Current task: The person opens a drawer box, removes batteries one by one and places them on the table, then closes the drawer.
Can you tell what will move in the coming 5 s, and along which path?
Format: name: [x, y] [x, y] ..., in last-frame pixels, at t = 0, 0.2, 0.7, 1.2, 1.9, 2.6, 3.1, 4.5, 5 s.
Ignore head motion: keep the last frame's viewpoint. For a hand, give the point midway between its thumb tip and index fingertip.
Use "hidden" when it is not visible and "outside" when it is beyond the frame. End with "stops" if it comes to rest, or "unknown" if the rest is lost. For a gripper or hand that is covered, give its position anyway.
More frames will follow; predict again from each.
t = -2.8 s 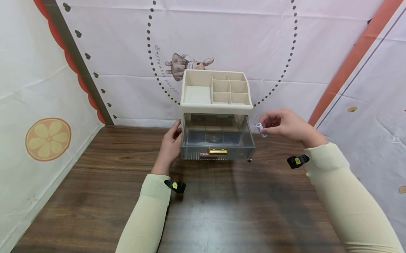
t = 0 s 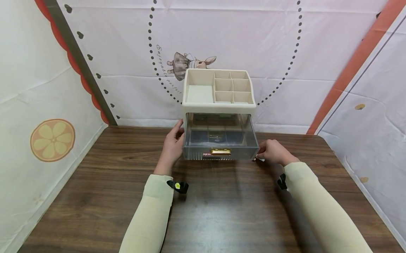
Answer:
right hand: [256, 156] [255, 157] [256, 157] [258, 154] [259, 147] [257, 137] [254, 132] [222, 136] [216, 140]

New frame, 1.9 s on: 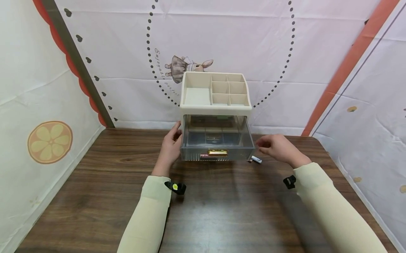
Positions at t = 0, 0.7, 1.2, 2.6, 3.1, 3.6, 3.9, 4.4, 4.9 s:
right hand: [255, 148] [253, 138] [250, 133] [219, 137] [213, 141] [209, 144] [207, 146] [205, 150] [204, 151]

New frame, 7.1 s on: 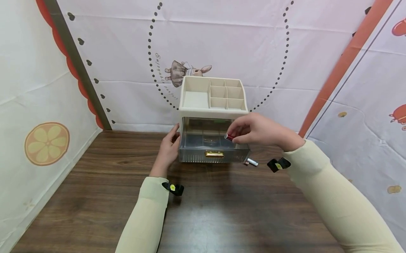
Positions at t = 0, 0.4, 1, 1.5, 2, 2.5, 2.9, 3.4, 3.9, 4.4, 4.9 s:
red battery: [230, 138] [239, 136] [253, 134] [259, 136] [260, 139] [261, 143] [261, 147] [262, 151] [261, 154] [261, 158] [259, 161]
right hand: [228, 140] [238, 139] [252, 136] [256, 138] [257, 140] [258, 143] [258, 147] [259, 150] [259, 154] [258, 159] [257, 161]

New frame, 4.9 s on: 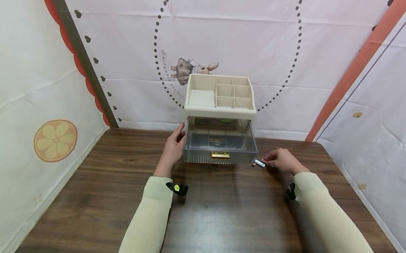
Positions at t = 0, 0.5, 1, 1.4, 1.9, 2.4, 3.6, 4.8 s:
clear drawer with gold handle: [220, 146] [220, 146] [220, 146] [220, 146] [220, 146] [219, 147] [219, 131] [218, 126]
right hand: [264, 163] [264, 163] [266, 159] [262, 152] [257, 157] [251, 157] [246, 132] [241, 129]

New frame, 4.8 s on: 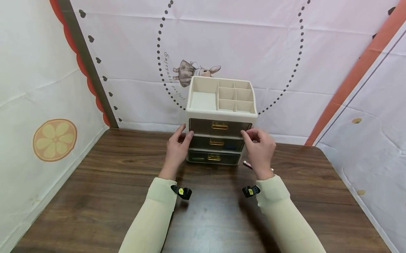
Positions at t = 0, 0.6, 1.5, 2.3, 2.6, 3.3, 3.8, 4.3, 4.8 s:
clear drawer with gold handle: [216, 143] [216, 143] [215, 144] [217, 153] [218, 159] [217, 163] stops
right hand: [242, 132] [216, 142] [211, 144] [212, 163] [212, 170] [209, 177] [210, 177] [210, 178] [220, 164]

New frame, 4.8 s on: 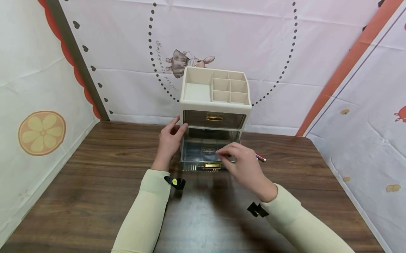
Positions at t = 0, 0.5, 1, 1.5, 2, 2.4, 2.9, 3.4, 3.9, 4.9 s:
green battery: [227, 167] [227, 167] [227, 167] [227, 167] [221, 160] [221, 156] [226, 148] [234, 143] [241, 143] [248, 150]
right hand: [215, 157] [218, 147] [215, 154] [225, 157] [225, 152] [218, 156] [221, 149] [229, 144] [237, 144] [245, 152]

